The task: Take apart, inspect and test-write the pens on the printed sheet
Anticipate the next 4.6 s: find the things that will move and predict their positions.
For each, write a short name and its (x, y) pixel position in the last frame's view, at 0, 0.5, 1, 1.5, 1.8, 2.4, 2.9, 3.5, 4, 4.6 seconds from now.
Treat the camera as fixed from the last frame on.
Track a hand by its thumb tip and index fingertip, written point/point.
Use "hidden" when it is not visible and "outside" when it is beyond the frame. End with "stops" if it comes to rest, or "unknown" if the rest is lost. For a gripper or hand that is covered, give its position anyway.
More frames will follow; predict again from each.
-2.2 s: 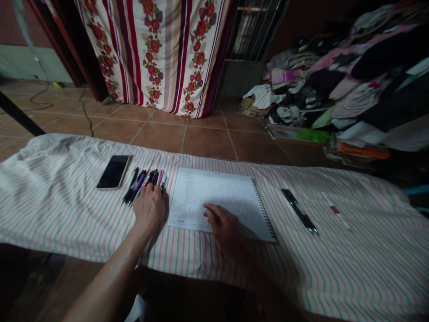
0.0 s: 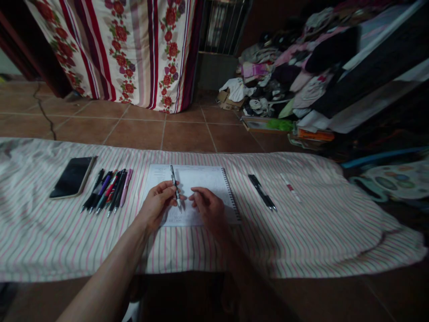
black and white pen: (176, 187) (191, 186) (199, 192) (197, 191) (198, 192) (197, 190) (195, 191) stops
left hand: (178, 188)/(179, 184) (190, 188)/(188, 185) (202, 192)/(201, 186) (201, 192)/(201, 186) (203, 192)/(202, 189) (199, 190)/(199, 187) stops
right hand: (196, 193)/(191, 190) (207, 188)/(203, 185) (215, 189)/(209, 186) (213, 187)/(210, 188) (214, 189)/(211, 191) (217, 186)/(211, 190) (211, 190)/(209, 191) stops

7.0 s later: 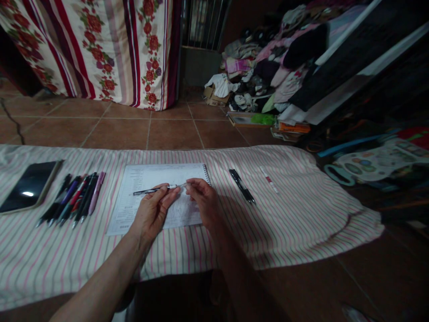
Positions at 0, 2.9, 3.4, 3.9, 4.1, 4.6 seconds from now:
black and white pen: (156, 190) (145, 191) (143, 192) (143, 190) (144, 189) (150, 190)
left hand: (167, 189)/(169, 186) (159, 189)/(159, 187) (157, 188)/(156, 188) (156, 187)/(156, 187) (158, 186)/(158, 186) (163, 188)/(164, 186)

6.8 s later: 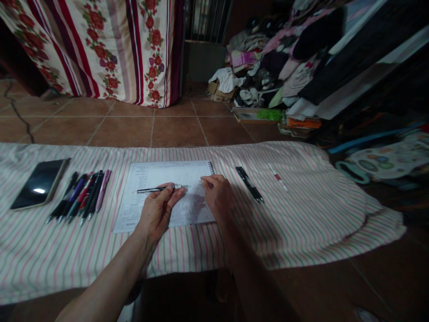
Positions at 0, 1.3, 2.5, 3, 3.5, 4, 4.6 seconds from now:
black and white pen: (160, 189) (165, 190) (172, 197) (171, 197) (172, 192) (178, 192) (181, 196)
left hand: (173, 187)/(173, 186) (180, 188)/(179, 184) (175, 205)/(176, 197) (173, 203)/(173, 196) (172, 198)/(171, 193) (177, 198)/(177, 192) (182, 200)/(182, 196)
right hand: (203, 180)/(201, 178) (189, 187)/(186, 184) (184, 190)/(184, 187) (186, 185)/(184, 188) (221, 173)/(218, 172) (206, 180)/(203, 178) (195, 185)/(193, 187)

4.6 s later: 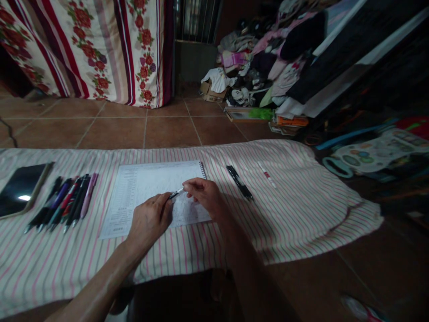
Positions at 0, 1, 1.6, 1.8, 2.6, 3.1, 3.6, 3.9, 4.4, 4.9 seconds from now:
thin white ink refill: (184, 188) (190, 188) (201, 179) (195, 179) (186, 182) (185, 183) (186, 181) (185, 181) (187, 181) (192, 182)
right hand: (184, 186)/(183, 187) (202, 176)/(200, 179) (217, 171)/(215, 172) (210, 173)/(209, 173) (201, 176)/(200, 175) (200, 175)/(200, 177) (200, 176)/(198, 178) (199, 177)/(196, 177) (200, 179)/(197, 175) (209, 174)/(205, 171)

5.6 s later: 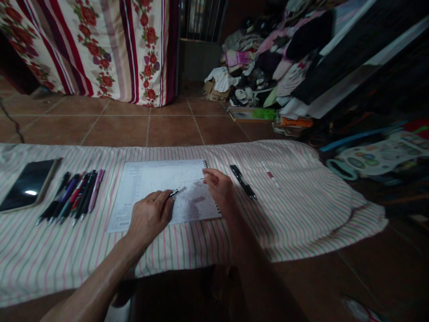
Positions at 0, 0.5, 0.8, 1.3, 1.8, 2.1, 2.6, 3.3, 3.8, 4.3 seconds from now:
black and white pen: (171, 194) (171, 190) (171, 190) (165, 195) (156, 187) (150, 181) (158, 179) (178, 192) (169, 180) (154, 181)
thin white ink refill: (192, 182) hidden hidden hidden (191, 181) (201, 179) (198, 179) hidden hidden (197, 181)
left hand: (173, 200)/(172, 193) (169, 197)/(171, 187) (168, 197)/(172, 187) (163, 198)/(169, 185) (160, 191)/(163, 185) (153, 184)/(153, 178) (161, 182)/(161, 180) (177, 193)/(177, 195) (158, 182)/(167, 174) (150, 183)/(153, 180)
right hand: (207, 175)/(202, 170) (180, 190)/(178, 180) (172, 194)/(170, 187) (168, 204)/(161, 194) (197, 173)/(193, 167) (213, 166)/(210, 164) (208, 174)/(206, 171) (180, 186)/(178, 183) (185, 176)/(184, 179) (203, 176)/(202, 174)

